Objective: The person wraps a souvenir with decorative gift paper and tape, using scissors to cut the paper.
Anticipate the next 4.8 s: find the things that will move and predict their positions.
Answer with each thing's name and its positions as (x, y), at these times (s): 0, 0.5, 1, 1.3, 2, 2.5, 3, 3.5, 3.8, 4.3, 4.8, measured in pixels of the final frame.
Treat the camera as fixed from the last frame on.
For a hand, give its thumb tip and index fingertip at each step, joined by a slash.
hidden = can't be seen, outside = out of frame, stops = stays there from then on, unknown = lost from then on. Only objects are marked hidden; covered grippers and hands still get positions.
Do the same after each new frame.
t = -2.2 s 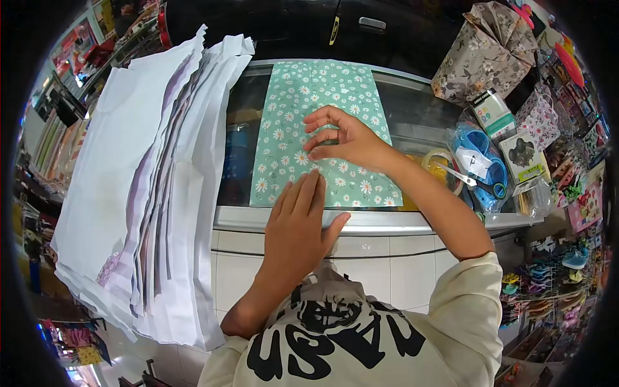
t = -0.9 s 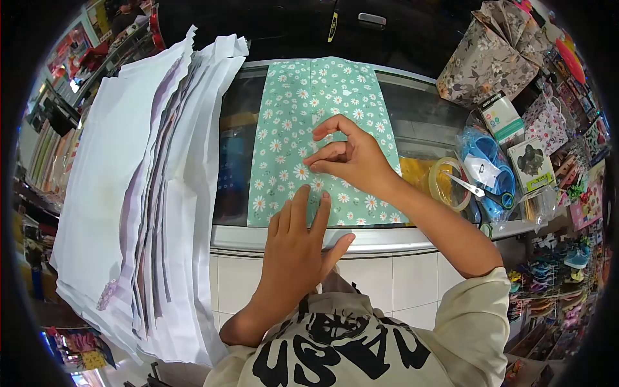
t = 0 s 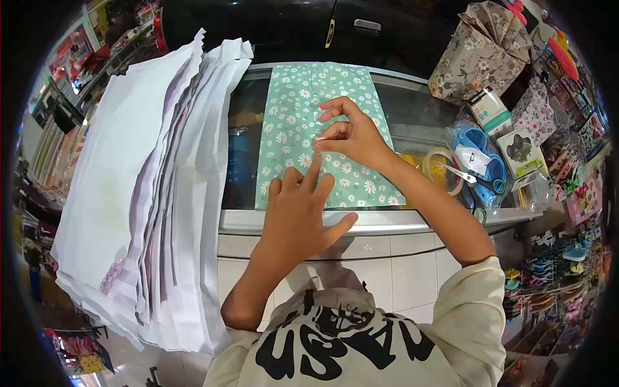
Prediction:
strip of clear tape: (317, 146) (313, 134) (313, 130) (310, 135) (309, 128) (313, 125) (316, 123) (317, 115) (317, 122) (319, 111) (318, 128)
left hand: (348, 218)/(324, 188) (321, 146)/(311, 137) (325, 149)/(313, 132) (320, 152)/(305, 135) (318, 150)/(298, 127) (314, 138)/(296, 125) (320, 130)/(313, 117) (316, 127)/(312, 111) (316, 135)/(312, 110) (320, 117)/(304, 102) (317, 106)/(300, 104)
right hand: (318, 147)/(321, 111) (317, 140)/(324, 109) (319, 133)/(328, 104) (318, 133)/(327, 104) (317, 128)/(315, 103) (319, 125)/(321, 104) (320, 122)/(322, 101) (323, 119)/(324, 99) (322, 120)/(323, 103) (324, 117)/(326, 97) (348, 90)/(347, 79)

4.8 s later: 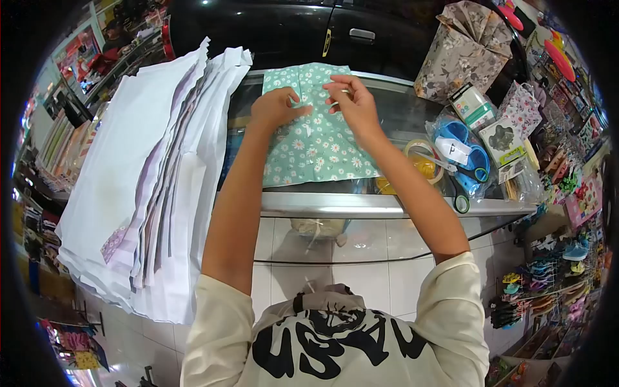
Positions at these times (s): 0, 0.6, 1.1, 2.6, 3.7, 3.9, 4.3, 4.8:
green daisy-print wrapping paper: (311, 120) (345, 121) stops
roll of clear tape: (423, 162) (423, 162) (416, 154) (395, 167) (405, 174) (438, 191) (439, 208) (422, 169)
left hand: (306, 106)/(292, 104) (436, 194)/(431, 174) (423, 184)/(425, 178) (384, 198)/(391, 191) (420, 183)/(401, 155) (465, 150)/(454, 117) (491, 139)/(490, 128) (505, 59)/(502, 51)
right hand: (329, 89)/(330, 79) (488, 180)/(490, 166) (465, 204)/(469, 179) (447, 169)/(446, 146) (481, 129)/(487, 123) (480, 125)/(487, 119) (431, 248)/(481, 154) (407, 163)/(413, 159)

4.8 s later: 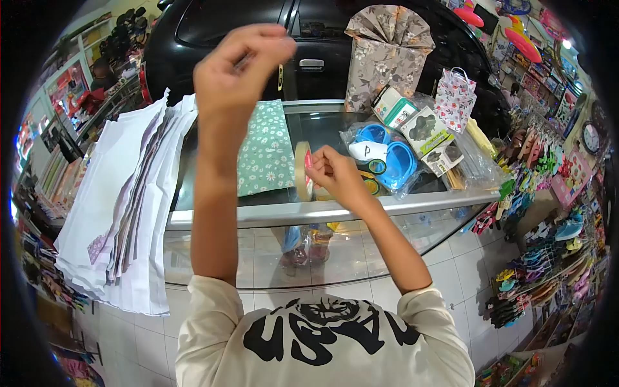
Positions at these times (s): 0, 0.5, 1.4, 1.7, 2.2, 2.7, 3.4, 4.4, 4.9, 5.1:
roll of clear tape: (304, 171) (286, 156) (286, 141) (283, 140) (302, 143) (322, 146) stops
black-and-green-handled scissors: (362, 173) (345, 171) (365, 108) (326, 98) (343, 109) (395, 131) (389, 157) (389, 157) hidden hidden
strip of clear tape: hidden hidden hidden hidden (294, 69) (310, 80) (295, 88) (214, 95) (217, 107) (215, 125)
left hand: (290, 52)/(289, 46) (275, 37)/(279, 32) (272, 32)/(279, 25) (268, 29)/(275, 23) (286, 35)/(293, 30) (302, 57)/(315, 56) (284, 82)/(294, 73) (201, 104)/(205, 87) (238, 192)/(235, 177) (229, 194)/(230, 180)
right hand: (307, 171)/(314, 166) (361, 177)/(352, 160) (394, 136)/(378, 107) (366, 125)/(340, 95) (375, 123)/(354, 106) (405, 153)/(416, 139) (352, 134)/(360, 121) (220, 112)/(214, 100) (223, 124)/(215, 107) (217, 137)/(212, 119)

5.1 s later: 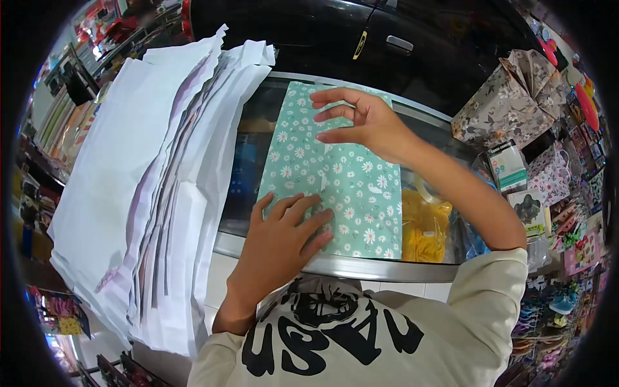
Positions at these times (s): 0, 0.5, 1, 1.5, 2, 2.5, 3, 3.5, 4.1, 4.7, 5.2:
left hand: (325, 239)/(326, 214) (317, 224)/(314, 188) (318, 226)/(317, 188) unknown
right hand: (322, 144)/(311, 104) (335, 134)/(323, 101) (334, 133)/(320, 102) (334, 134)/(320, 103) (333, 134)/(318, 103) (331, 135)/(316, 106) (331, 131)/(320, 101) (331, 133)/(325, 106) (330, 134)/(326, 107) (330, 134)/(325, 107) (326, 124)/(325, 109)

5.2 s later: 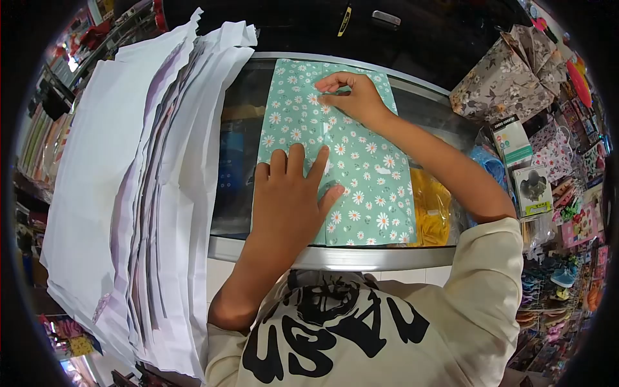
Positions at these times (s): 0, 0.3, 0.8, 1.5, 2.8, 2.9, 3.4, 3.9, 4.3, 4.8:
green daisy-print wrapping paper: (333, 143) (333, 143) (333, 143) (333, 143) (333, 143) (333, 143) (333, 143) (342, 176) stops
left hand: (336, 188)/(322, 150) (335, 189)/(321, 150) (336, 188)/(321, 148) (335, 183)/(319, 148) (330, 180)/(303, 156) (323, 181)/(306, 162) (345, 250)/(334, 192) (279, 295)/(313, 273) (274, 294)/(306, 275) (280, 271)/(300, 262)
right hand: (320, 103)/(316, 86) (319, 86)/(329, 78) (335, 104)/(319, 94) (308, 113)/(310, 89) (344, 204)/(337, 147) (368, 260)/(363, 210) (417, 260)/(423, 222) (422, 279)/(422, 251) (419, 278)/(415, 255) (420, 262)/(415, 245)

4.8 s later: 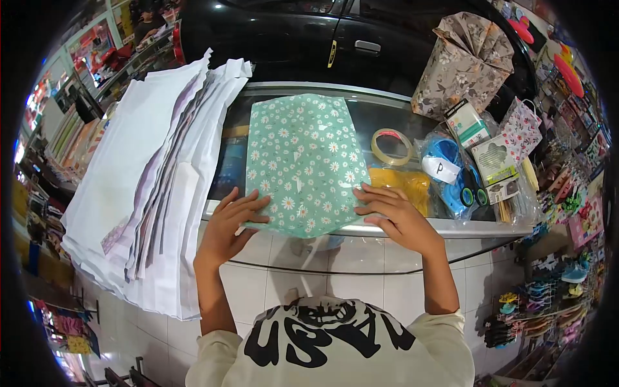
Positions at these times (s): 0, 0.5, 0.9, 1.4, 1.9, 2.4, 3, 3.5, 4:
left hand: (252, 223)/(264, 212) (251, 188)/(244, 187) (250, 181)/(235, 167) (258, 185)/(244, 157) (259, 234)/(263, 216) (258, 246)/(262, 217) (265, 242)/(255, 199) (258, 223)/(263, 212) (255, 180)/(248, 181)
right hand: (367, 222)/(362, 208) (364, 184)/(372, 168) (362, 185)/(363, 159) (361, 179)/(360, 158) (388, 226)/(361, 214) (378, 240)/(355, 219) (369, 236)/(357, 199) (361, 211)/(359, 205) (359, 174)/(366, 164)

